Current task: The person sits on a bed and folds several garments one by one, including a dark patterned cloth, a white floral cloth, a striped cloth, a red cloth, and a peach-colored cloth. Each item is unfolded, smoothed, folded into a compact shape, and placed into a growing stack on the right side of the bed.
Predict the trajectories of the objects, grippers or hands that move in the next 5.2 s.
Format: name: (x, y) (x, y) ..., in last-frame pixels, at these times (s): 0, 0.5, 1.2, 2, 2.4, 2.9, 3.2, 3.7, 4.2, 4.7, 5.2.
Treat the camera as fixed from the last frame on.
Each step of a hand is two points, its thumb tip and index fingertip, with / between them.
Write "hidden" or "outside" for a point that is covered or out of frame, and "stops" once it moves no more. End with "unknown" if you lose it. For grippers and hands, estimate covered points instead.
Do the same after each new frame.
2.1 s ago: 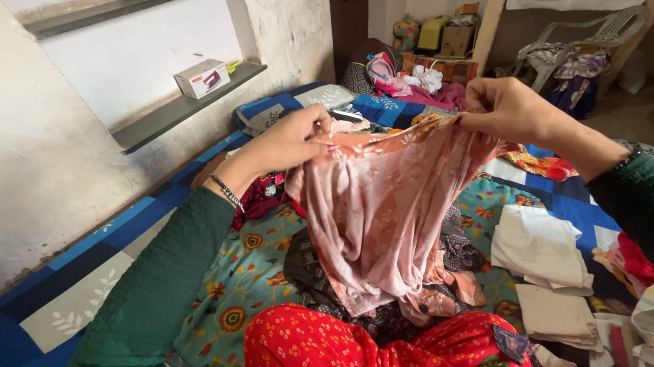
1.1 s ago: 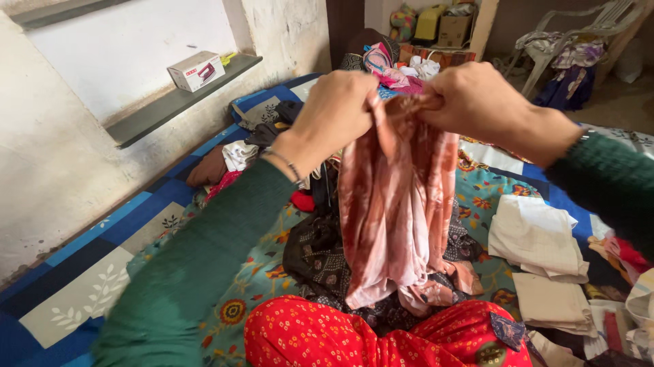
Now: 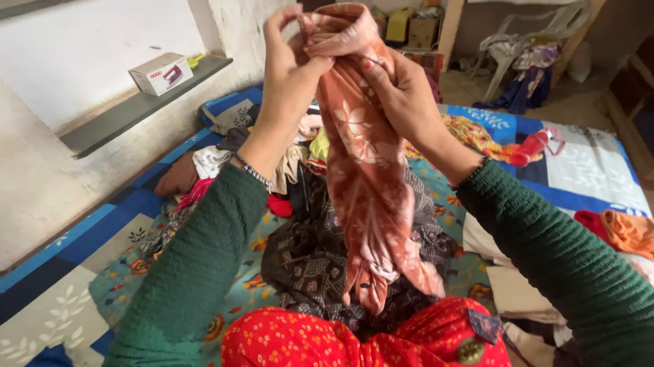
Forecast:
peach floral garment: (368, 168) (400, 143) (385, 130) (392, 156) (407, 145) (404, 151) (389, 162) (392, 145) (396, 174) (381, 218) (359, 225)
left hand: (336, 59)/(318, 17) (375, 137)/(381, 113) (349, 154)/(327, 106) (272, 158)/(278, 151) (286, 127)/(295, 117) (359, 173)/(367, 165) (340, 134)/(332, 149) (326, 123)/(320, 135) (339, 168)/(356, 172) (322, 161)/(360, 151) (319, 181)/(329, 171)
right hand: (361, 74)/(358, 70) outside outside outside/(470, 17) outside/(416, 2) outside/(425, 7) (447, 12)/(433, 18) (455, 9)/(441, 17) (431, 28)/(415, 38) (392, 150)/(375, 145) (392, 179)/(373, 185)

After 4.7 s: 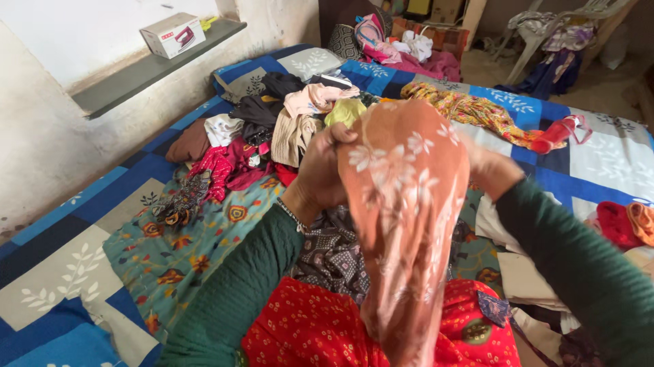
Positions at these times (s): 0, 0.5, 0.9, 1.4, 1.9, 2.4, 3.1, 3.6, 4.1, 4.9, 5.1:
peach floral garment: (404, 199) (379, 204) (396, 181) (377, 190) (387, 235) (382, 205) (381, 229) (339, 208) (347, 258) (431, 301) (453, 301)
left hand: (350, 134)/(392, 127) (341, 156)/(351, 147) (310, 171)/(328, 174) (352, 159)/(362, 155) (360, 169)/(377, 175) (346, 165)/(366, 164) (303, 184)/(307, 217) (315, 228)/(347, 213) (316, 248)/(343, 235) (385, 250)/(398, 257) (390, 247)/(397, 241)
right hand: (420, 129)/(402, 123) (417, 160)/(396, 165) (445, 124)/(416, 126) (422, 127)/(397, 132) (397, 238)/(371, 163) (440, 152)/(400, 159) (423, 184)/(400, 184) (355, 265)/(350, 241) (411, 235)/(411, 220) (478, 292)/(457, 282) (501, 300)/(477, 287)

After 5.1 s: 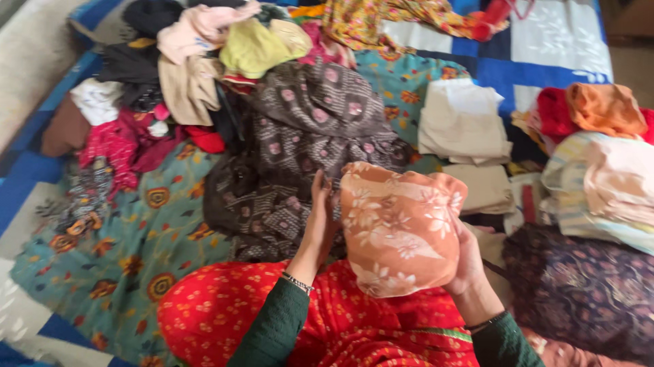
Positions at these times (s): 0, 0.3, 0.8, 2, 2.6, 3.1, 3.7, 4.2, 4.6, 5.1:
peach floral garment: (401, 229) (449, 240) (454, 236) (435, 252) (469, 131) (462, 104) (464, 112) stops
dark brown patterned cloth: (301, 153) (301, 153) (301, 153) (301, 153) (301, 153) (301, 153) (296, 141) (267, 171) (284, 178) (219, 198)
left hand: (327, 189)/(336, 178) (383, 207)/(418, 205) (405, 204)/(422, 200) (395, 240)/(407, 241) (446, 177)/(445, 160) (454, 151)/(457, 149) (311, 174)/(317, 168) (259, 183)/(261, 171) (239, 176)/(217, 162) (290, 182)/(292, 175)
right hand: (448, 214)/(425, 206) (487, 220)/(457, 208) (497, 231)/(467, 217) (479, 239)/(452, 232) (499, 162)/(494, 143) (453, 125)/(458, 101) (359, 133)/(376, 109) (293, 203)/(282, 203) (353, 164)/(356, 138) (337, 161)/(313, 132)

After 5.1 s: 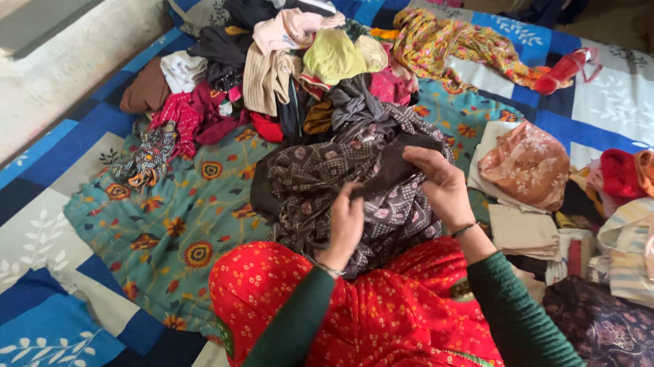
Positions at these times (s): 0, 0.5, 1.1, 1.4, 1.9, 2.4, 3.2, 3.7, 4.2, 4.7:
dark brown patterned cloth: (353, 189) (338, 176) (366, 194) (372, 213) (329, 179) (359, 184) (377, 209) (346, 189) (351, 179) (351, 187)
left hand: (365, 194)/(367, 189) (160, 99)/(167, 86) (309, 101)/(319, 94) (378, 167)/(373, 143) (130, 83)/(127, 85) (287, 114)/(289, 107) (381, 156)/(379, 128) (280, 132)/(267, 126) (280, 120)/(275, 113) (290, 131)/(292, 121)
right hand: (423, 185)/(409, 154) (473, 152)/(473, 129) (415, 133)/(422, 120) (372, 144)/(375, 133) (456, 131)/(452, 134) (437, 155)/(433, 144) (408, 149)/(393, 136) (457, 121)/(452, 113) (457, 102)/(450, 79) (459, 93)/(466, 66)

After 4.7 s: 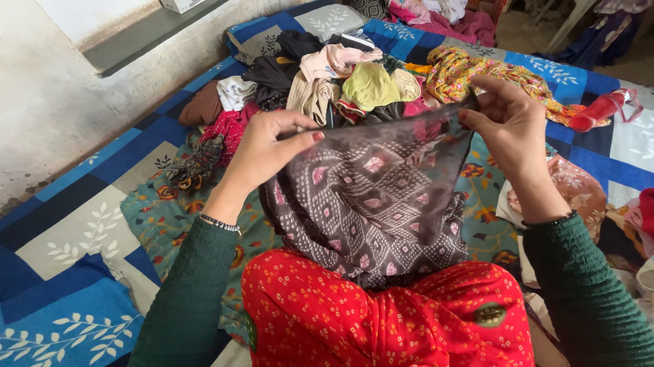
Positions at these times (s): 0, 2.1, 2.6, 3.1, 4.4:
dark brown patterned cloth: (368, 199) (409, 199) (398, 204) (408, 213) (426, 188)
left hand: (317, 140)/(319, 132) (295, 114)/(308, 91) (382, 144)/(393, 124) (417, 167)/(418, 134) (275, 117)/(295, 112)
right hand: (467, 115)/(473, 92) (605, 70)/(607, 79) (451, 94)/(446, 113) (452, 101)/(439, 127) unknown

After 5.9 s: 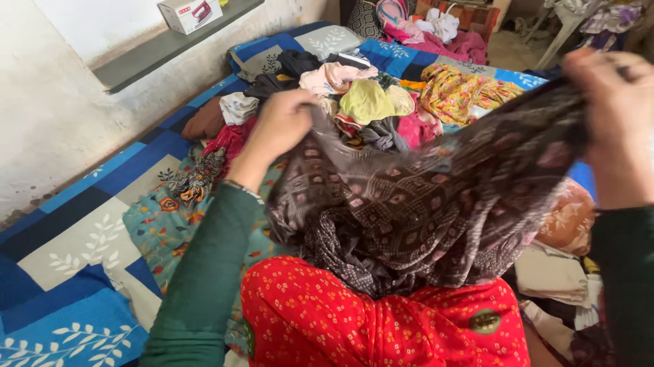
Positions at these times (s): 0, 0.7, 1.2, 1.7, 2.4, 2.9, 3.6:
dark brown patterned cloth: (424, 204) (438, 180) (400, 218) (423, 197) (421, 189) (423, 190) (416, 186)
left hand: (311, 109)/(320, 105) (309, 132)/(307, 122) (399, 124)/(391, 114) (323, 126)/(320, 117) (333, 113)/(332, 112) (359, 117)/(360, 115) (363, 120)/(365, 117)

